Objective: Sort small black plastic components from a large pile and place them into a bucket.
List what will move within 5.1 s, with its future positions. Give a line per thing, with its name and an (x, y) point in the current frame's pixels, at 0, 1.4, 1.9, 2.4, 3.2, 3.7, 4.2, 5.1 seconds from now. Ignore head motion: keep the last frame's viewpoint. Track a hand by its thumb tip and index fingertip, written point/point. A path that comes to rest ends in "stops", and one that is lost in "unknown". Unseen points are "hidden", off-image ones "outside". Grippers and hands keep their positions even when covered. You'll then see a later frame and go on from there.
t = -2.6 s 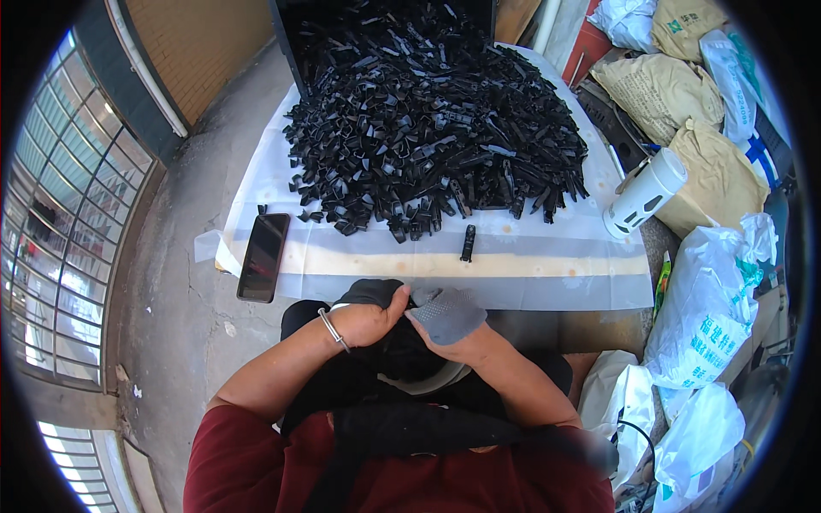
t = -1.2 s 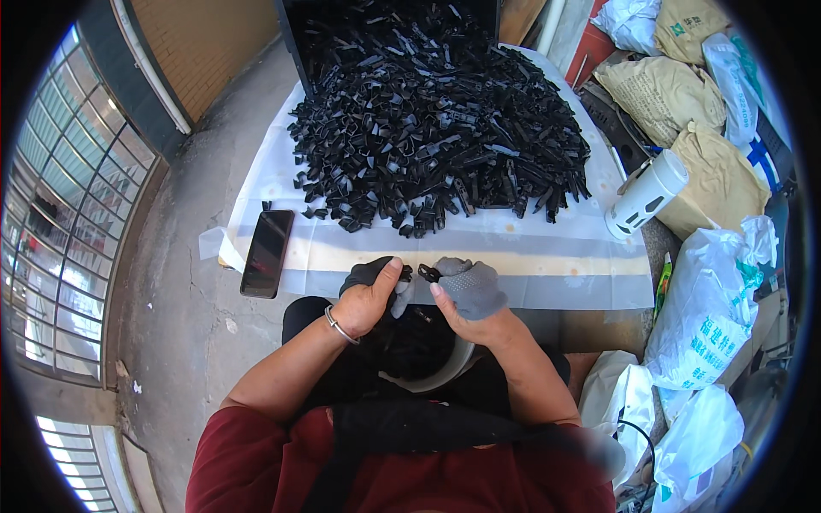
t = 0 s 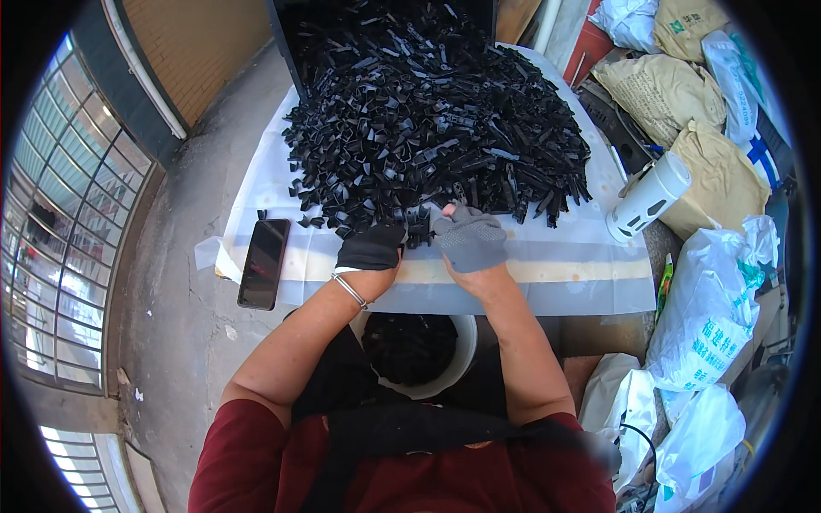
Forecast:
black plastic clip: hidden hidden hidden (462, 236) (419, 276) (404, 283) (413, 288) hidden
black plastic clip: hidden (412, 231) (412, 231) (412, 231) (412, 231) (412, 231) (412, 231) (439, 239)
left hand: (398, 242)/(402, 231) (401, 268)/(405, 281) (412, 233)/(407, 220) (390, 241)/(386, 229) (409, 275)/(408, 262) (398, 275)/(403, 280) (404, 269)/(398, 285) (395, 237)/(397, 224)
right hand: (449, 234)/(439, 221) (416, 302)/(423, 287) (429, 241)/(436, 227) (473, 246)/(477, 244) (419, 290)/(423, 265) (401, 299)/(407, 281) (415, 299)/(426, 290) (448, 251)/(451, 236)

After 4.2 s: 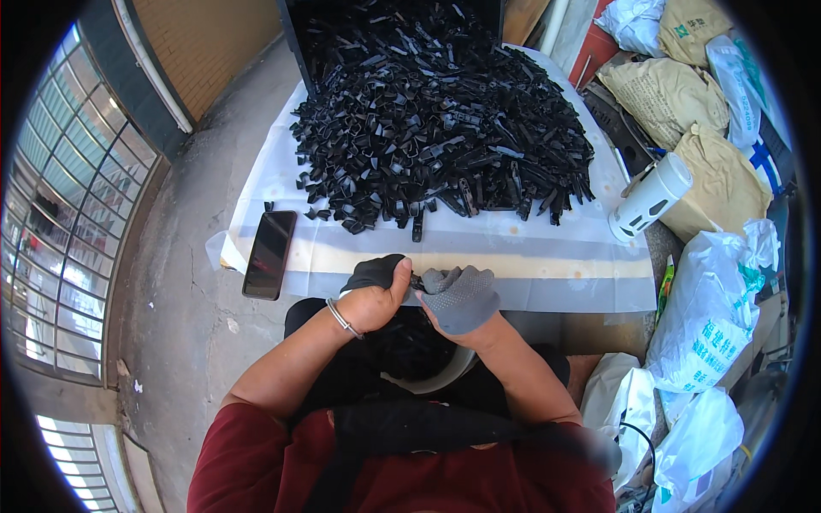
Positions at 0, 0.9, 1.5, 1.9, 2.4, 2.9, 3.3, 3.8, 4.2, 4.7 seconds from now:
black plastic clip: (417, 227) (443, 234) (424, 268) (421, 272) hidden hidden hidden hidden hidden hidden
left hand: (409, 263)/(402, 279) (400, 233)/(402, 220) (411, 254)/(416, 269) (411, 255)/(411, 270) (391, 237)/(376, 225) (402, 235)/(403, 216) (384, 227)/(390, 213) (368, 221)/(376, 206) (414, 286)/(417, 267) (412, 264)/(415, 276)
right hand: (419, 293)/(430, 284) (451, 247)/(455, 233) (422, 281)/(430, 270) (432, 283)/(442, 278) (504, 215)/(514, 204) (471, 223)/(478, 204) (509, 232)/(516, 222) (486, 239)/(494, 230) (432, 300)/(429, 278) (428, 294)/(436, 279)

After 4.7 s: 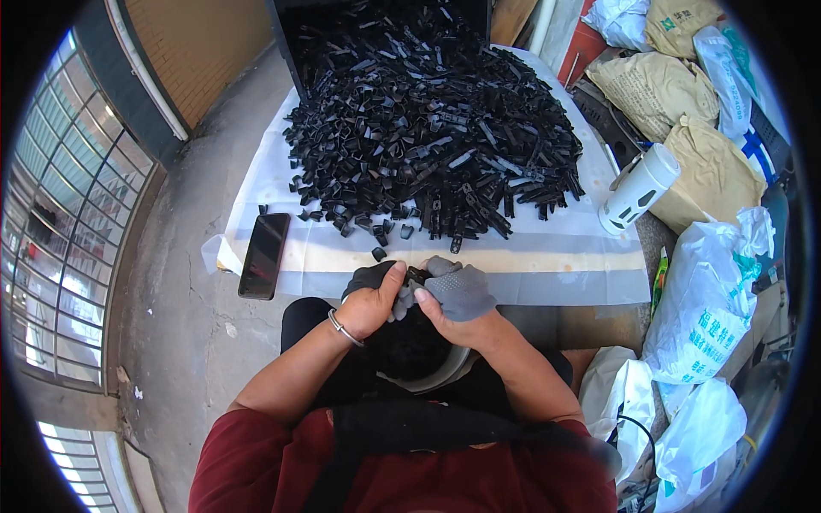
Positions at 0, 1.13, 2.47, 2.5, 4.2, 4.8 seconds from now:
black plastic clip: (455, 242) (444, 249) (410, 290) (411, 289) (411, 287) (429, 267)
left hand: (401, 262)/(405, 275) (377, 253)/(375, 244) (396, 270)/(397, 285) (396, 270)/(398, 284) (406, 287)/(407, 266) (395, 267)/(401, 285)
right hand: (418, 291)/(425, 277) (460, 245)/(456, 232) (425, 303)/(429, 288) (424, 304)/(428, 289) (420, 299)/(419, 279) (445, 280)/(444, 259)

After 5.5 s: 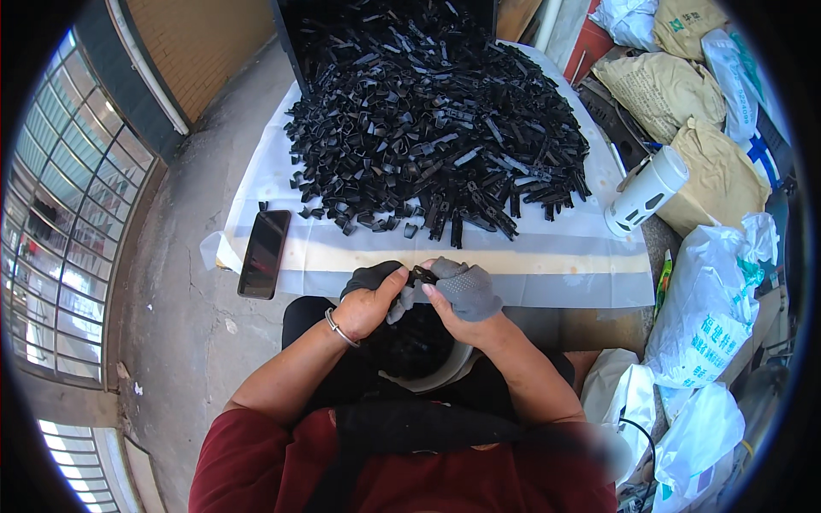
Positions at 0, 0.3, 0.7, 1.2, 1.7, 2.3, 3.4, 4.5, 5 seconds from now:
black plastic clip: (423, 274) (417, 282) (414, 282) (411, 286) (414, 276) (404, 284) hidden hidden hidden
black plastic clip: (457, 232) (457, 232) (457, 232) (457, 232) (457, 232) (457, 232) (471, 234) (414, 286) hidden
left hand: (400, 270)/(404, 284) (400, 267)/(407, 285) (398, 268)/(403, 287) (392, 262)/(383, 273) (403, 256)/(402, 273) (379, 230)/(391, 256) (403, 245)/(400, 232) (397, 266)/(399, 292) (381, 240)/(368, 235)
right hand: (429, 288)/(425, 267) (421, 292)/(424, 276) (427, 298)/(429, 278) (445, 263)/(457, 261) (419, 289)/(428, 280) (411, 299)/(419, 282) (471, 247)/(476, 231) (427, 305)/(433, 286) (434, 259)/(447, 248)

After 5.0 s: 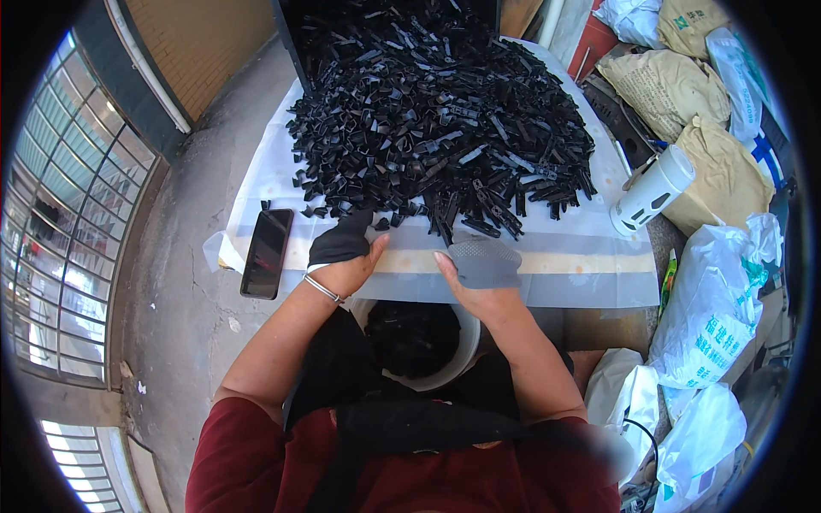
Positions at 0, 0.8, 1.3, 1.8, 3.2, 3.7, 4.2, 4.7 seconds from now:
black plastic clip: (446, 236) (430, 262) (426, 275) (414, 296) hidden hidden hidden hidden
left hand: (385, 238)/(372, 233) (415, 278)/(421, 265) (400, 251)/(406, 271) (413, 271)/(400, 284) (403, 251)/(396, 234) (401, 262)/(418, 274) (412, 266)/(413, 280) (385, 218)/(383, 197)
right hand: (439, 258)/(452, 246) (428, 275)/(440, 260) (437, 289)/(443, 278) (417, 302)/(425, 287) (431, 276)/(432, 257) (418, 289)/(425, 274) (425, 299)/(429, 281) (426, 241)/(433, 224)

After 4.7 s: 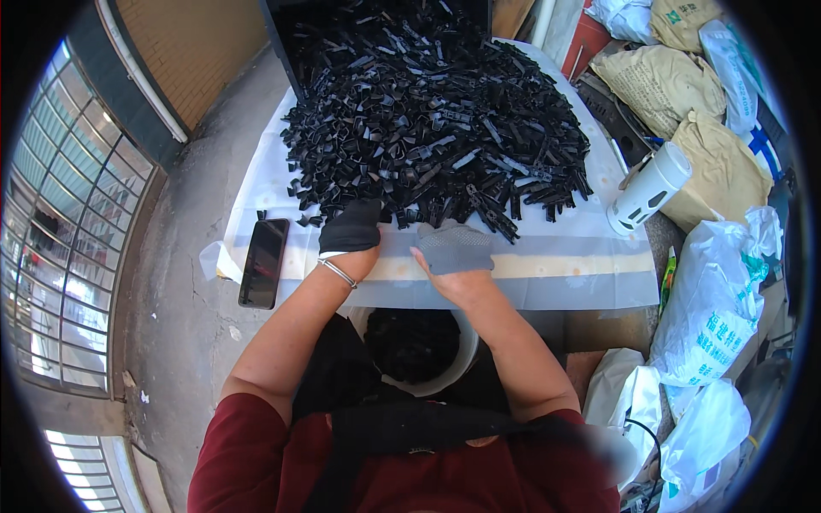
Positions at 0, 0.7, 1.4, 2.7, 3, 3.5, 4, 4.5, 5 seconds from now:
black plastic clip: hidden (450, 248) (429, 271) hidden hidden hidden hidden hidden hidden
left hand: (380, 225)/(377, 205) (368, 243)/(375, 226) (400, 262)/(402, 260) (374, 240)/(369, 227) (403, 282)/(396, 268) (396, 265)/(405, 282) (407, 280)/(405, 296) (389, 230)/(390, 210) (388, 258)/(393, 240)
right hand: (421, 248)/(428, 230) (462, 257)/(468, 246) (427, 281)/(431, 262) (483, 236)/(489, 223) (428, 296)/(426, 277) (431, 294)/(441, 281) (407, 313)/(415, 293) (466, 235)/(475, 216) (432, 289)/(430, 263)

